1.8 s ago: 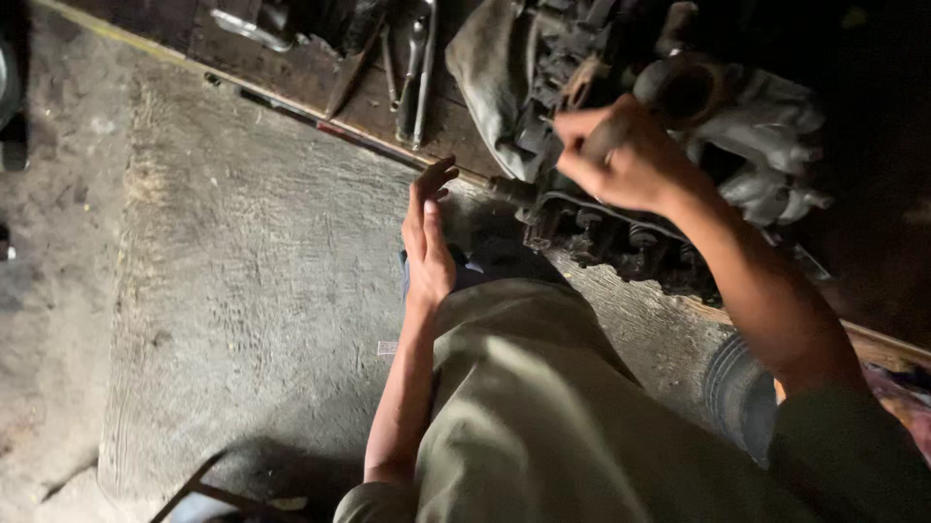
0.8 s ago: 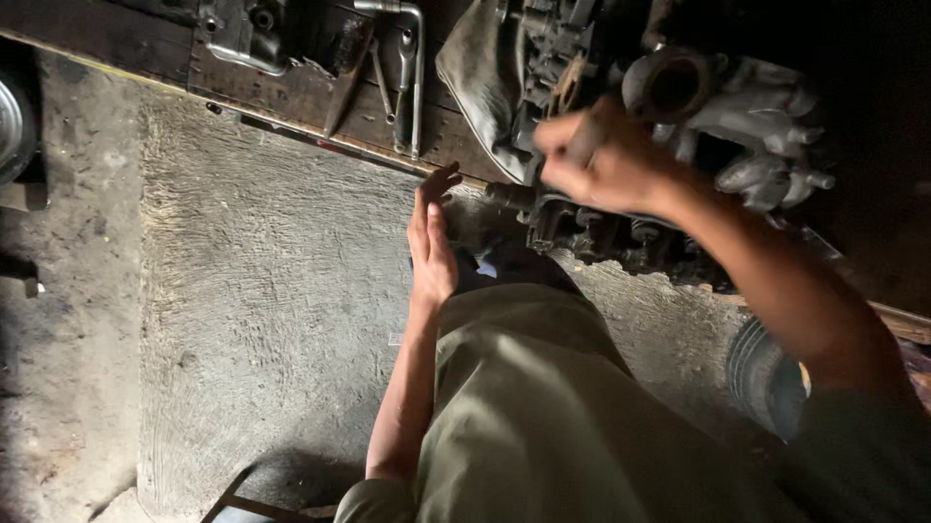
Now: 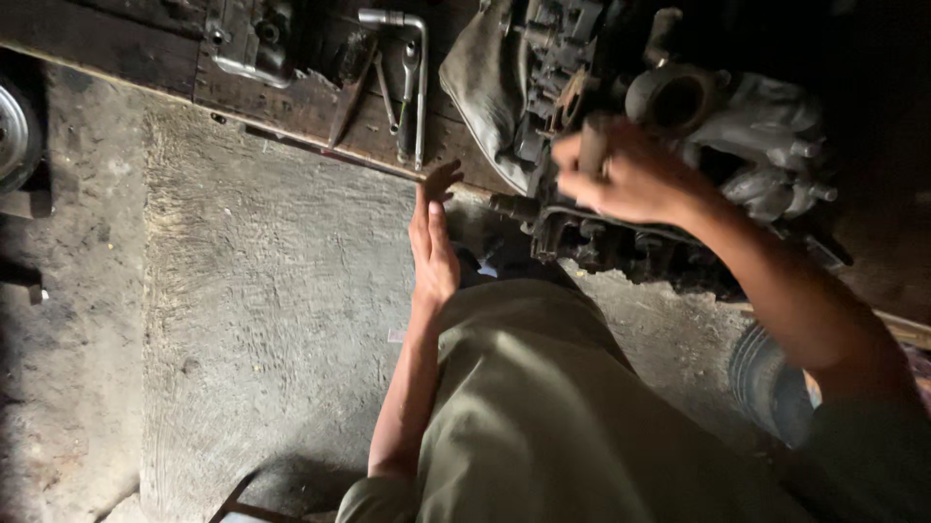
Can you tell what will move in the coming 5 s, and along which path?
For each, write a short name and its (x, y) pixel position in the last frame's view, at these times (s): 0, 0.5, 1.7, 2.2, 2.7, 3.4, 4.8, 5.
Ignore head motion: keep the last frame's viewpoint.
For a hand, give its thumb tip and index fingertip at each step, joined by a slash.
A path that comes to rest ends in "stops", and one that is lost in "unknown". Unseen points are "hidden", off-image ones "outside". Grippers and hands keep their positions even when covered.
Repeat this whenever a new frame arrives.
small brush with wooden handle and metal neck: (591, 160) (589, 142) (593, 154) (571, 161) (615, 144) (526, 168) (516, 242) (477, 253)
left hand: (430, 201)/(450, 163) (422, 200)/(442, 167) (410, 208)/(430, 171) (385, 216)/(408, 175) (432, 206)/(453, 169) (400, 217)/(425, 178) (412, 151)/(448, 141) (433, 162)/(444, 143)
right hand: (561, 186)/(600, 197) (563, 157)/(597, 170) (569, 178)/(607, 178) (552, 195)/(587, 194) (578, 161)/(602, 175) (515, 173)/(541, 182) (449, 289)/(524, 205) (404, 316)/(499, 224)

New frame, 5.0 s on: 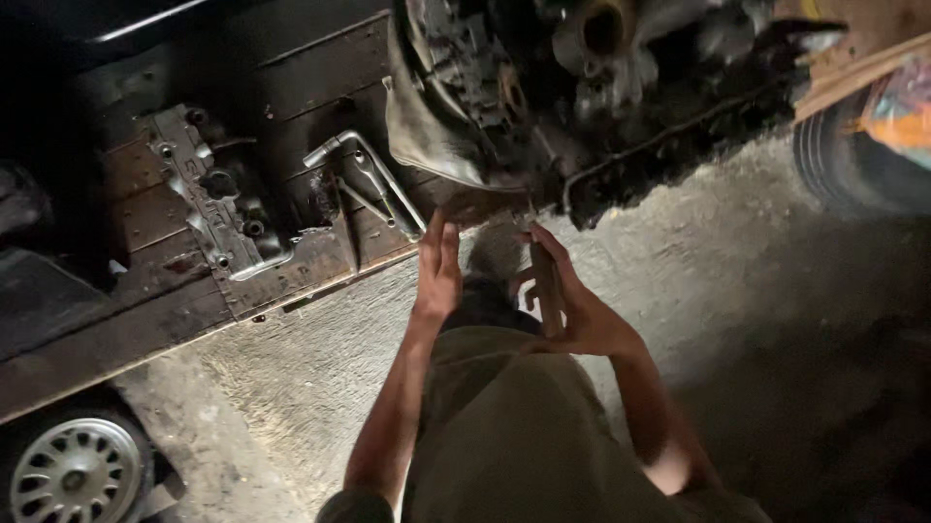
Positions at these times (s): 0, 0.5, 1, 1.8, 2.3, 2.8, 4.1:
small brush with wooden handle and metal neck: (541, 261) (494, 267) (512, 231) (504, 233) (502, 234) (517, 243) (518, 241)
left hand: (449, 222)/(443, 202) (435, 232)/(458, 210) (415, 163)/(453, 161) (448, 151)/(488, 162) (467, 152)/(505, 166) (461, 137)/(498, 148) (448, 133)/(484, 145)
right hand: (524, 354)/(540, 227) (482, 349)/(505, 244) (516, 224)/(549, 201) (507, 231)/(533, 209) (504, 215)/(528, 205) (521, 244)/(532, 232) (510, 243)/(500, 239)

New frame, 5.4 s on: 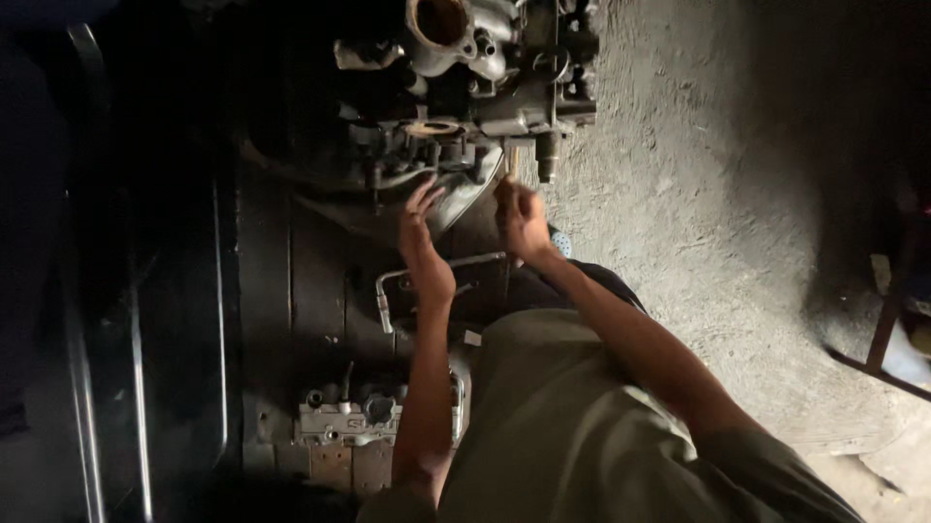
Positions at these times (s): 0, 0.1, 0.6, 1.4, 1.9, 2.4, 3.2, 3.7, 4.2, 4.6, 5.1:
small brush with wooden handle and metal neck: (512, 200) (513, 202) (525, 196) (635, 159) (678, 57) (664, 19) (638, 72) (636, 77) (637, 83) outside (636, 49)
left hand: (412, 220)/(431, 181) (421, 221)/(437, 184) (423, 223)/(439, 187) (450, 230)/(456, 192) (530, 193)/(500, 181) (570, 165)/(537, 159) (656, 181)/(626, 214) (662, 195)/(631, 225) (663, 204)/(629, 225) (665, 191)/(629, 210) (642, 173)/(607, 193)
right hand: (508, 176)/(500, 208) (509, 179)/(499, 207) (530, 188)/(517, 219) (630, 180)/(621, 128) (676, 59)/(629, 25) outside/(625, 36) (623, 102)/(618, 84) (608, 105)/(608, 86) (616, 106)/(618, 87) (629, 24)/(630, 19) (600, 79)/(608, 66)

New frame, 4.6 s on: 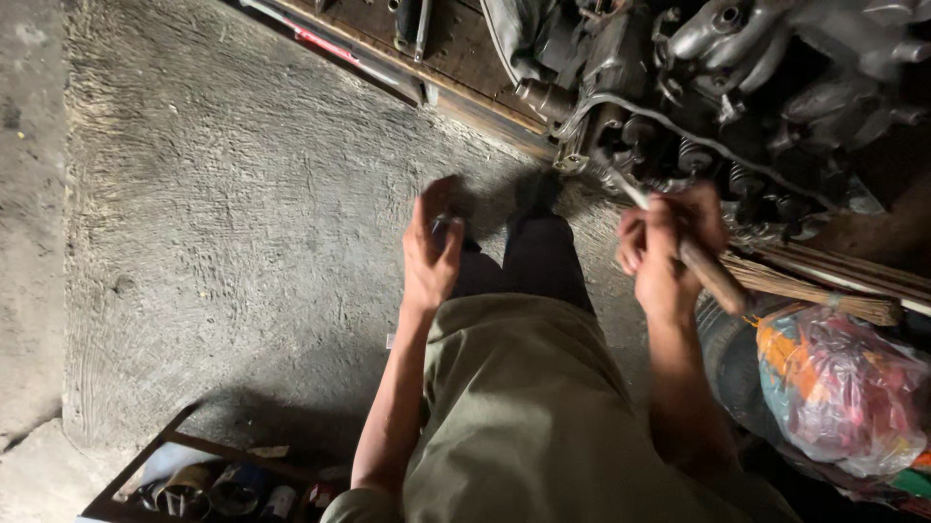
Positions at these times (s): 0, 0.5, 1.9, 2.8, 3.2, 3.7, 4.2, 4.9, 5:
small brush with wooden handle and metal neck: (668, 232) (621, 207) (624, 241) (596, 232) (583, 235) (621, 212) (625, 213) (616, 210) (609, 209)
left hand: (455, 222)/(448, 179) (483, 201)/(477, 157) (566, 208)/(565, 164) (508, 198)/(519, 185) (489, 173)/(494, 169) (454, 190)/(456, 192) (476, 178)/(487, 188) (502, 156)/(489, 169) (503, 166)/(494, 181)
right hand: (650, 201)/(651, 206) (607, 168)/(618, 176) (654, 256)/(615, 214) (663, 258)/(623, 222) (606, 250)/(589, 223) (639, 230)/(628, 200) (633, 237)/(639, 206) (605, 241)/(623, 202) (599, 234)/(619, 194)

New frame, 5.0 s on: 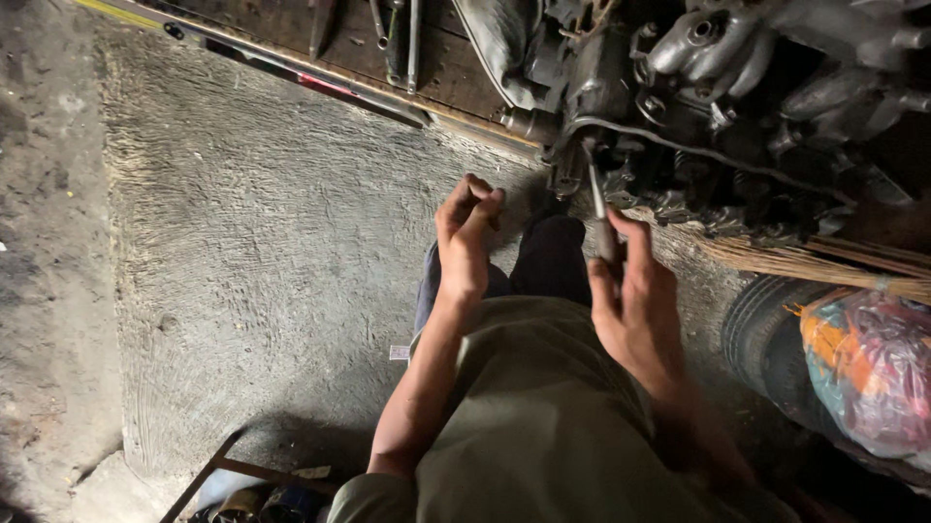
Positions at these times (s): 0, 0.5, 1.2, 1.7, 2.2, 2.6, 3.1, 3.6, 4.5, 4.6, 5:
small brush with wooden handle and metal neck: (604, 230) (610, 211) (595, 215) (596, 204) (596, 211) (603, 208) (614, 230) (612, 239) (597, 247) (601, 244) (604, 233)
left hand: (495, 195)/(488, 211) (479, 198)/(476, 217) (472, 207)/(474, 228) (457, 217)/(459, 236) (462, 218)/(462, 232) (441, 227)/(434, 231) (463, 225)/(453, 232) (459, 214)/(455, 239) (474, 221)/(472, 234) (480, 214)/(470, 237) (485, 227)/(473, 231)
right hand: (597, 255)/(612, 214) (608, 238)/(610, 194) (590, 226)/(599, 202) (587, 218)/(593, 192) (587, 230)/(594, 209) (593, 228)/(601, 202) (606, 245)/(613, 218) (601, 257)/(604, 233) (596, 250)/(594, 229) (597, 259)/(596, 235) (619, 231)/(608, 212)

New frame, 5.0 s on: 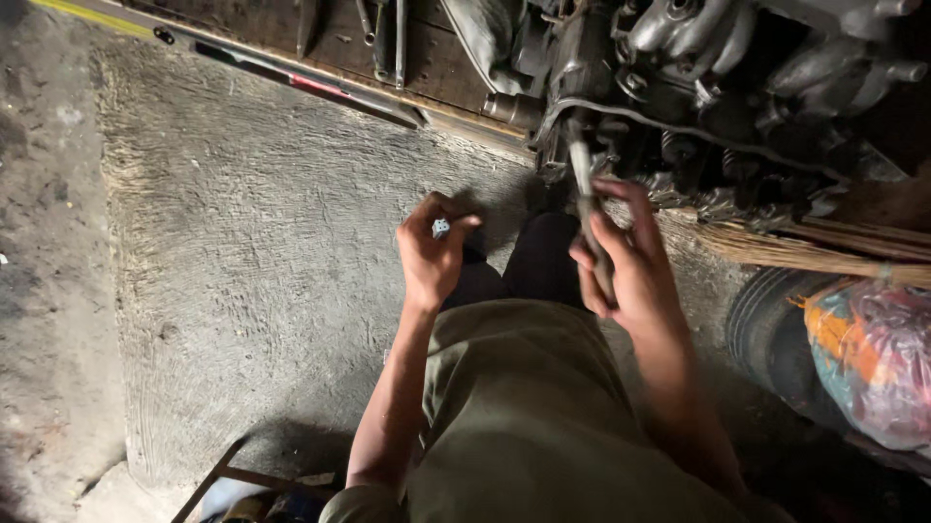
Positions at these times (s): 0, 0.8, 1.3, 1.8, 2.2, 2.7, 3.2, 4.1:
small brush with wooden handle and metal neck: (591, 215) (567, 180) (562, 199) (562, 182) (565, 188) (561, 205) (572, 220) (644, 150)
left hand: (472, 216)/(460, 220) (424, 208)/(425, 237) (453, 214)/(435, 221) (435, 215)/(434, 236) (458, 213)/(440, 225) (458, 214)/(434, 222) (438, 220)/(434, 220) (442, 211)/(432, 210)
right hand: (605, 212)/(594, 193) (593, 175)/(549, 166) (581, 195)/(547, 205) (585, 178)/(553, 189) (575, 191)/(556, 198) (559, 209)/(558, 212) (581, 238)/(577, 201) (645, 126)/(621, 138)

